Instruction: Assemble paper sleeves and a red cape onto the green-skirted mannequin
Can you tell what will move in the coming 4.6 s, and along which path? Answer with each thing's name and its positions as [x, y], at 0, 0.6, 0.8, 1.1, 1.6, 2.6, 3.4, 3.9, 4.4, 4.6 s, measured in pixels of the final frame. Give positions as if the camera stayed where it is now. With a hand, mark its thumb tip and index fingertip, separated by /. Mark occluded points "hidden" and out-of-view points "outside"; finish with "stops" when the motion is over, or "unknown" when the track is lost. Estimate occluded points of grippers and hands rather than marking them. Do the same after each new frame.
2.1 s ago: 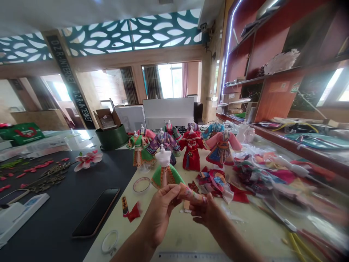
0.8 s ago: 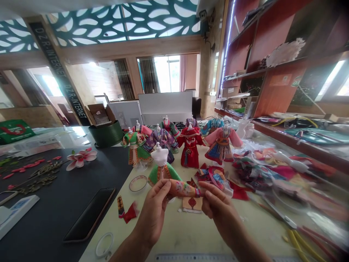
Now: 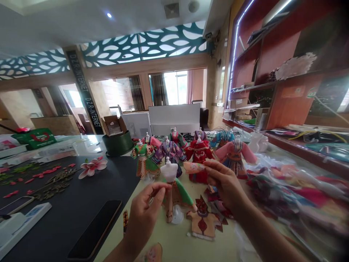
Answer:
peach floral paper sleeve: [194, 168] [185, 165] [184, 165] [183, 166] [182, 167] [183, 164] [182, 165] [182, 167] [181, 168] [181, 170]
left hand: [168, 188]/[169, 185] [160, 170]/[161, 164] [162, 169]/[162, 164] [164, 166]/[163, 161] [169, 165]/[164, 155] [170, 166]/[167, 156] [169, 167]/[168, 156] [170, 169]/[170, 155] [175, 166]/[171, 155] [174, 166]/[171, 155]
right hand: [206, 168]/[205, 164] [196, 163]/[195, 161] [195, 163]/[194, 161] [193, 164]/[193, 162] [192, 164]/[192, 162] [194, 161]/[194, 159] [192, 163]/[191, 161] [192, 163]/[190, 162] [190, 169]/[189, 167] [190, 170]/[190, 169]

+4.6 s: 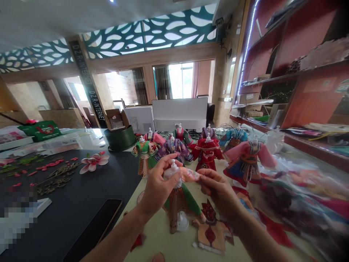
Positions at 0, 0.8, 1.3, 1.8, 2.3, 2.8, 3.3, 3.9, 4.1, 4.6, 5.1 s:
left hand: [181, 170]/[178, 157] [180, 168]/[178, 155] [187, 172]/[180, 157] [185, 169]/[182, 162] [186, 166]/[184, 167] [187, 165]/[185, 168] [183, 161]/[183, 163] [179, 168]/[180, 160] [178, 167]/[180, 160] [180, 168]/[184, 160] [178, 169]/[181, 161]
right hand: [201, 176]/[199, 173] [199, 172]/[197, 165] [188, 177]/[186, 174] [195, 180]/[194, 174] [206, 178]/[202, 176] [201, 179]/[198, 176] [201, 176]/[196, 167] [188, 173]/[180, 164] [187, 174]/[179, 167] [181, 172]/[177, 171] [180, 173]/[176, 167]

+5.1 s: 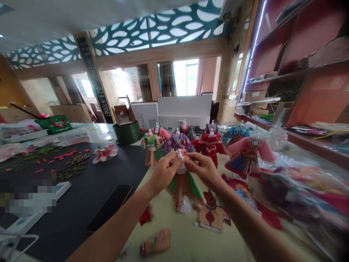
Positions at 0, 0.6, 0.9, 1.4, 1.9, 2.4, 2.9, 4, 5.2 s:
peach floral paper sleeve: [188, 161] [195, 165] stops
peach floral paper sleeve: [156, 243] [156, 243] [156, 243] [163, 243] [169, 242] [173, 238] [176, 238] [177, 228] [184, 223]
left hand: [184, 156]/[186, 150] [149, 201]/[150, 202] [136, 247]/outside [145, 243]/[143, 255] [154, 240]/[153, 248] [162, 240]/[158, 251] [163, 236]/[164, 236] [159, 230]/[168, 231] [159, 216]/[163, 211]
right hand: [186, 160]/[182, 156] [193, 162]/[194, 153] [207, 172]/[207, 162] [211, 206]/[208, 196] [199, 235]/[196, 231] [186, 242]/[186, 248] [196, 232]/[196, 241] [188, 221]/[190, 228] [182, 215]/[185, 221]

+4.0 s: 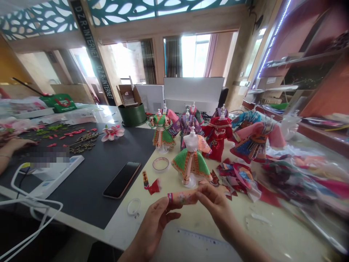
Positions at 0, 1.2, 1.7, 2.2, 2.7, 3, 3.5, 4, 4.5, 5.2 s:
peach floral paper sleeve: [182, 199] [186, 196] [183, 194] [184, 191] [175, 173] [173, 155] [176, 133] [178, 134] stops
left hand: [170, 196]/[178, 198] [170, 186]/[173, 183] [170, 192]/[169, 182] [175, 189]/[177, 182] [163, 172]/[169, 164] [160, 156]/[162, 144] [169, 131]/[167, 123] [169, 132]/[170, 124] [170, 133]/[171, 125] [172, 133]/[172, 126]
right hand: [196, 191]/[198, 197] [193, 185]/[195, 190] [190, 183]/[192, 188] [189, 183]/[191, 187] [196, 176]/[194, 173] [196, 181]/[194, 179] [200, 189]/[197, 190] stops

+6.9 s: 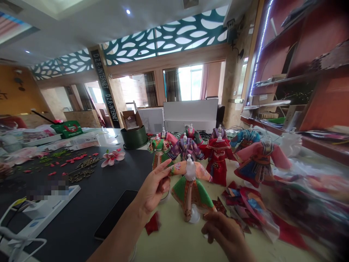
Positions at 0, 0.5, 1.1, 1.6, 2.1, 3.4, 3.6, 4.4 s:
left hand: [171, 168]/[171, 160] [170, 168]/[171, 161] [172, 167]/[172, 160] [171, 167]/[172, 160] [171, 171]/[173, 165] [186, 164]/[189, 161] stops
right hand: [208, 222]/[205, 222] [214, 201]/[211, 199] [196, 175]/[188, 162] [186, 175]/[183, 164] [187, 172]/[184, 166] [200, 163]/[194, 162] [198, 163]/[193, 164] [196, 163]/[193, 165]

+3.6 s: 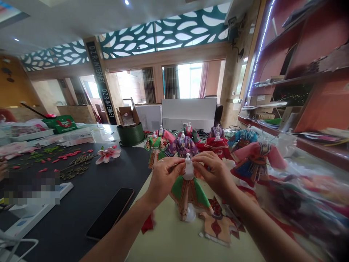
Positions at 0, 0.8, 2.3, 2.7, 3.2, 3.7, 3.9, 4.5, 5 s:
red patterned paper cape: [215, 207] [215, 207] [215, 207] [215, 207] [220, 215] [222, 216] [223, 217] [235, 239] [225, 241]
peach paper vest with white trim: [217, 227] [217, 227] [217, 227] [223, 242] [229, 246] [230, 245] [231, 246] [236, 251] [243, 258]
left hand: [185, 164]/[188, 161] [185, 166]/[189, 161] [170, 205]/[177, 194] [200, 239]/[211, 234] [224, 247]/[230, 253] [223, 252]/[226, 261] [223, 254]/outside [230, 238]/[227, 219] [224, 225]/[227, 235]
right hand: [195, 162]/[190, 163] [194, 162]/[190, 165] [224, 217]/[225, 223] [229, 239]/[224, 243] [233, 223]/[232, 227] [235, 219]/[235, 225] [234, 222]/[234, 227] [234, 222]/[235, 221] [231, 226]/[226, 218]

